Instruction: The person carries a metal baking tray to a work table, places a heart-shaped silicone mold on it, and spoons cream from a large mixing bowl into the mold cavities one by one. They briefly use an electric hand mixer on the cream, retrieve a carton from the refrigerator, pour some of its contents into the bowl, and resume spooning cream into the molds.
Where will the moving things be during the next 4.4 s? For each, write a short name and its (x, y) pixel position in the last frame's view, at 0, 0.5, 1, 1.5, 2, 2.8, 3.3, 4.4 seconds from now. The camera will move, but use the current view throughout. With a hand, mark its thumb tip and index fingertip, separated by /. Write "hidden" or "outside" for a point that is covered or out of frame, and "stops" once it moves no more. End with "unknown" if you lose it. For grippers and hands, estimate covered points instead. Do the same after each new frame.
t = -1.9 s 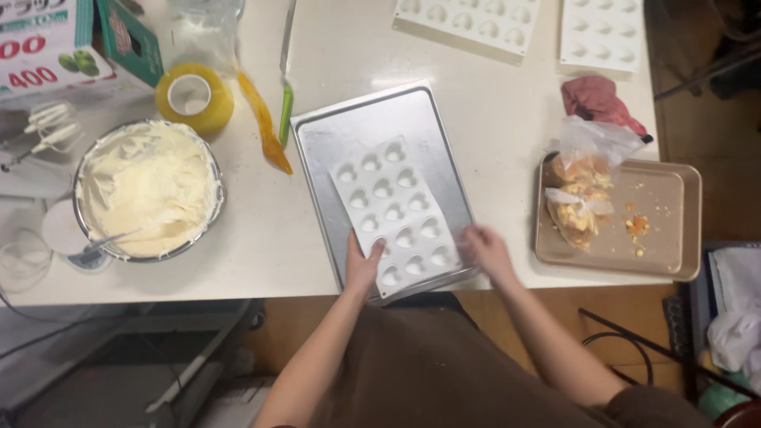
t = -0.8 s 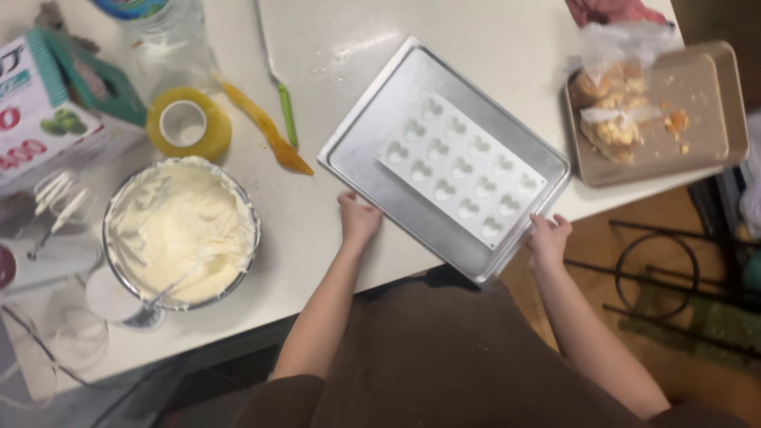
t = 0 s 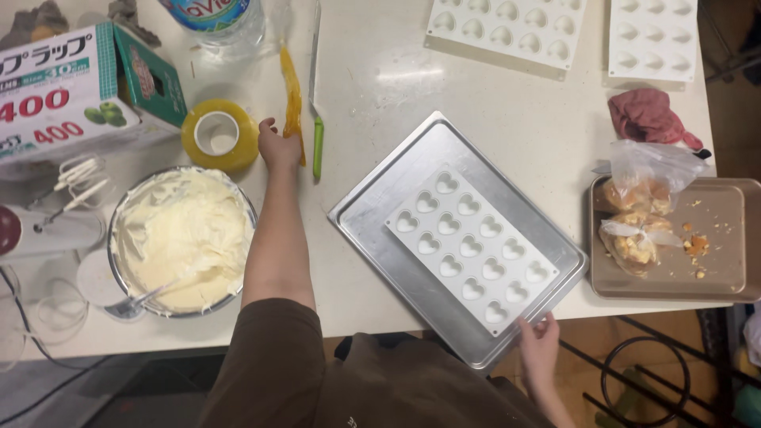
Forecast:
silver metal baking tray: (458, 239) (431, 255) (411, 252) stops
orange plastic spatula: (293, 105) (290, 128) stops
metal spoon: (155, 292) (155, 292) (155, 292) (205, 268) (225, 245) (297, 228) (301, 290) (433, 242)
steel mixing bowl of cream: (183, 241) (183, 241) (183, 241) (183, 241) (183, 241) (225, 235) (234, 254) (215, 245)
left hand: (294, 128)/(270, 112) (342, 260)/(320, 240) (272, 297)/(255, 290) (172, 276)/(183, 283) (212, 236)/(225, 250) (186, 294)/(214, 277) (180, 303)/(214, 284) (244, 330)/(261, 323)
right hand: (521, 317)/(545, 310) (525, 265)/(547, 248) (497, 212)/(495, 201) (351, 270)/(347, 255) (225, 255)/(229, 246) (312, 235)/(321, 240) (311, 290)/(321, 302) (462, 262)/(458, 279)

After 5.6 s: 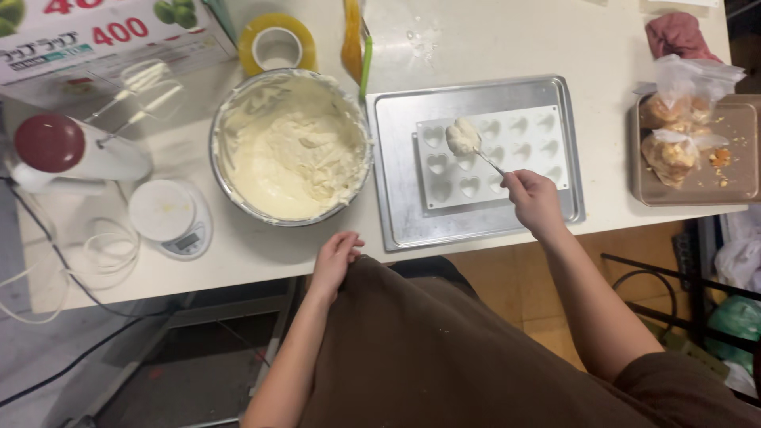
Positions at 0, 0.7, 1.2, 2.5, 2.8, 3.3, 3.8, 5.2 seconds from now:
metal spoon: (489, 162) (480, 148) (457, 151) (495, 155) (483, 173) (505, 159) (521, 172) (491, 173)
left hand: (350, 237)/(358, 238) (401, 206)/(397, 200) (407, 162)/(403, 159) (411, 175)/(406, 177) (411, 175)/(407, 178) (407, 175)/(405, 178) (405, 177)/(403, 180) (416, 172)/(416, 174)
right hand: (507, 175)/(501, 186) (502, 156)/(505, 161) (482, 159)/(464, 149) (519, 165)/(514, 163) (505, 192)/(499, 179) (530, 168)/(518, 177) (544, 178)/(537, 189) (510, 188)/(497, 193)

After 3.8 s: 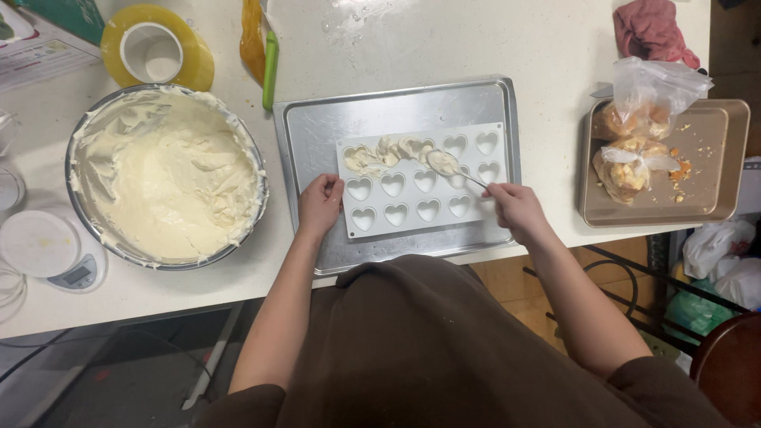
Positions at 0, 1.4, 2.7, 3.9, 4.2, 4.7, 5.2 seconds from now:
metal spoon: (468, 177) (431, 183) (422, 162) (397, 154) (371, 137) (419, 141) (486, 170)
left hand: (341, 182)/(341, 184) (352, 178)/(354, 178) (339, 173)/(342, 172) (361, 187)/(364, 187) (358, 182)/(360, 183) stops
right hand: (492, 185)/(484, 197) (450, 200)/(437, 204) (446, 172)/(444, 168) (410, 153)/(423, 159) (385, 129)/(379, 134) (430, 135)/(439, 135) (501, 174)/(509, 175)

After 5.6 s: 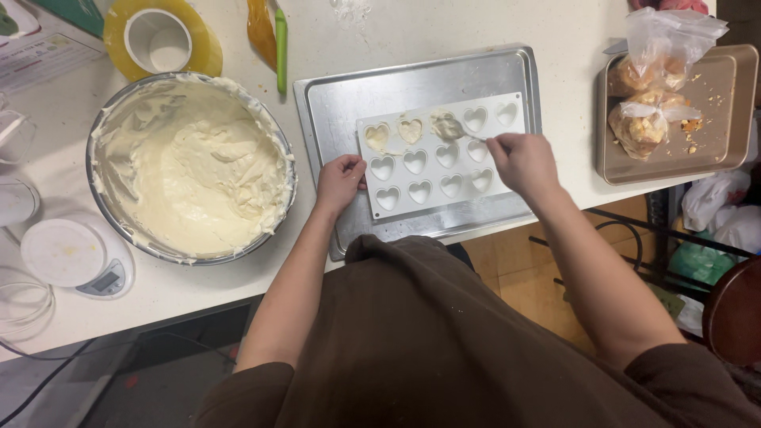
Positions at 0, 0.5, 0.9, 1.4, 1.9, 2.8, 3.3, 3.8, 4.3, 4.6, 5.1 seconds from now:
metal spoon: (473, 137) (458, 150) (411, 155) (411, 164) (432, 181) (439, 121) (394, 118) (434, 118) (415, 149) (404, 158) (403, 163)
left hand: (365, 160)/(368, 161) (368, 165)/(371, 165) (371, 162)/(371, 160) (383, 159)/(388, 163) (385, 157)/(388, 163) (377, 166)/(376, 167) (373, 162)/(372, 162) (372, 165)/(369, 164) (374, 165)/(375, 167) (377, 167)/(377, 169) (379, 173)/(380, 177)
right hand: (488, 140)/(493, 144) (478, 160)/(475, 163) (428, 166)/(426, 159) (427, 183)/(421, 166) (446, 204)/(442, 189) (452, 121)/(461, 132) (404, 117)/(406, 115) (453, 112)/(453, 113) (429, 163)/(425, 153) (411, 168)/(408, 160) (410, 180)/(410, 172)

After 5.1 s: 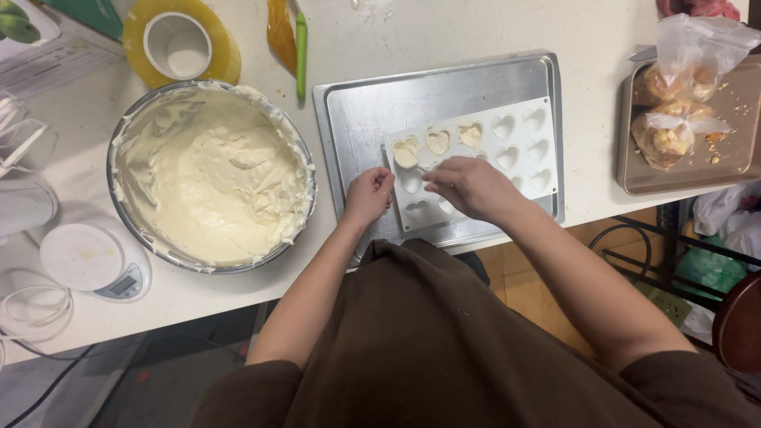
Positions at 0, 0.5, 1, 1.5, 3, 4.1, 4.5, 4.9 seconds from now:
metal spoon: (421, 170) (427, 151) (427, 167) (453, 164) (431, 144) (479, 137) (450, 160) (444, 160)
right hand: (428, 187)/(428, 179) (435, 155)/(433, 152) (439, 183)/(434, 174) (476, 175)/(471, 171) (438, 141)/(435, 142) (508, 116)/(495, 128) (463, 167)/(464, 169) (461, 169)/(456, 164)

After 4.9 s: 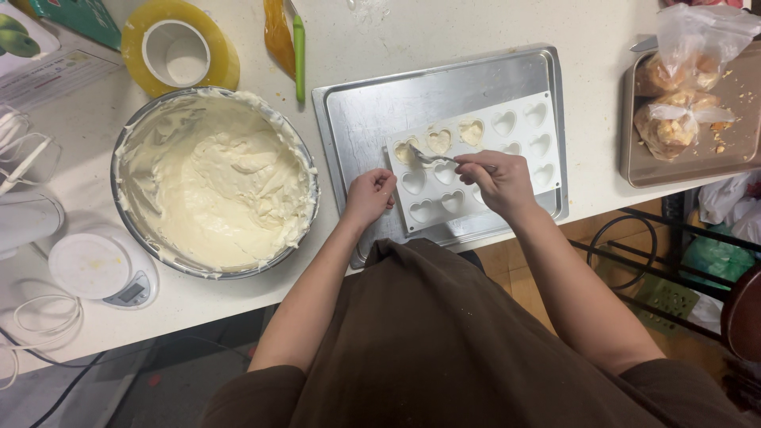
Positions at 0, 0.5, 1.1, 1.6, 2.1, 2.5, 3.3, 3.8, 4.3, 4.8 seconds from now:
metal spoon: (445, 158) (430, 162) (423, 169) (430, 163) (505, 130) (467, 145) (498, 138) (474, 133) (477, 127) (473, 118)
left hand: (395, 178)/(395, 181) (396, 177)/(396, 180) (394, 180)/(394, 183) (394, 180)/(394, 184) (391, 173)/(392, 176) (390, 171)/(390, 174) (391, 183)/(392, 185) (391, 183)/(391, 184) (384, 178)/(385, 181) (376, 171)/(377, 174)
right hand: (463, 166)/(457, 161) (437, 171)/(434, 168) (431, 184)/(431, 176) (438, 176)/(438, 167) (534, 135)/(525, 136) (487, 145)/(477, 147) (540, 132)/(517, 141) (481, 124)/(479, 127) (491, 114)/(484, 119) (492, 106)/(484, 112)

